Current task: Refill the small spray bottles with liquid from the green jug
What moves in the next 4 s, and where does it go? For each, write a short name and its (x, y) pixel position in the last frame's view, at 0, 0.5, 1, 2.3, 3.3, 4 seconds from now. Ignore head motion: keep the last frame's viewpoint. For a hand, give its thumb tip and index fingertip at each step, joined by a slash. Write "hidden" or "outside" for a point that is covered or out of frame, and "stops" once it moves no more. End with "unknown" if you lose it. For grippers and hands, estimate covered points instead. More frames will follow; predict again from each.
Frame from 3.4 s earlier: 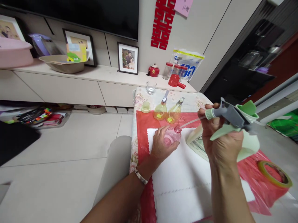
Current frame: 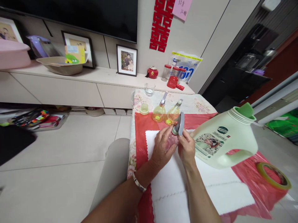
left hand: (176, 143)/(172, 127) (175, 143)/(171, 127) (175, 143)/(171, 128) (175, 143)/(170, 128) (175, 143)/(171, 127) (174, 144)/(165, 125)
right hand: (178, 135)/(175, 128) (176, 133)/(174, 129) (175, 134)/(175, 131) (175, 134)/(174, 130) (174, 134)/(174, 129) (171, 137)/(174, 128)

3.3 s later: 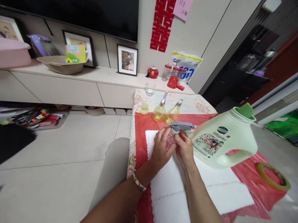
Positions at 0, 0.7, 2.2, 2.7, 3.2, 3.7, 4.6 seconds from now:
pink spray bottle: (171, 140) (170, 139) (197, 163) (295, 195) (258, 157) (244, 142) (242, 140)
grey spray head with green trigger: (180, 127) (181, 127) (231, 151) outside outside (267, 134) (262, 134)
left hand: (175, 143)/(170, 127) (174, 144)/(165, 125) (187, 184)/(182, 137) (182, 161)/(185, 148) (179, 157)/(182, 150) (177, 157)/(179, 150) (175, 157)/(179, 149)
right hand: (174, 134)/(174, 129) (171, 136)/(174, 128) (191, 168)/(200, 146) (293, 199)/outside unknown

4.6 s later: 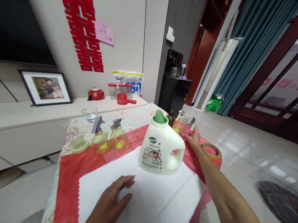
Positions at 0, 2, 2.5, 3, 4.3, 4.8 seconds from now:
yellow spray bottle: (118, 139) (118, 139) (122, 138) (120, 141) (123, 173) (123, 174)
grey spray head with pale trigger: (116, 124) (116, 124) (118, 124) (115, 126) (115, 163) (116, 165)
left hand: (128, 193)/(132, 177) (123, 150)/(111, 135) (128, 140)/(116, 132) (127, 146)/(116, 138) (130, 178)/(119, 162) (130, 181)/(117, 163)

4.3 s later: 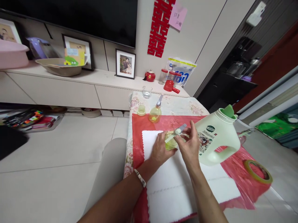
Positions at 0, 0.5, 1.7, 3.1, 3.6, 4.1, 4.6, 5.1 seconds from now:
yellow spray bottle: (171, 141) (171, 141) (173, 142) (156, 132) (170, 142) (173, 145) stops
grey spray head with pale trigger: (179, 131) (183, 132) (214, 121) (167, 134) stops
large pale green jug: (216, 138) (216, 138) (216, 138) (216, 138) (216, 138) (214, 138) (213, 138) (234, 154)
left hand: (174, 147)/(170, 133) (175, 149)/(169, 133) (174, 152)/(170, 133) (161, 136)/(150, 125) (174, 149)/(165, 131) (174, 153)/(170, 136) stops
right hand: (175, 134)/(191, 120) (177, 135)/(192, 120) (197, 125)/(209, 111) (167, 138)/(172, 134) (213, 143)/(217, 137) unknown

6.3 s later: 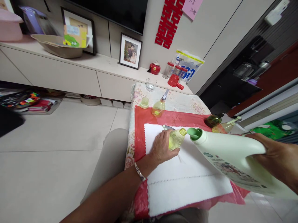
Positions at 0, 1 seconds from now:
right hand: (249, 156)/(242, 142) (254, 151)/(250, 141)

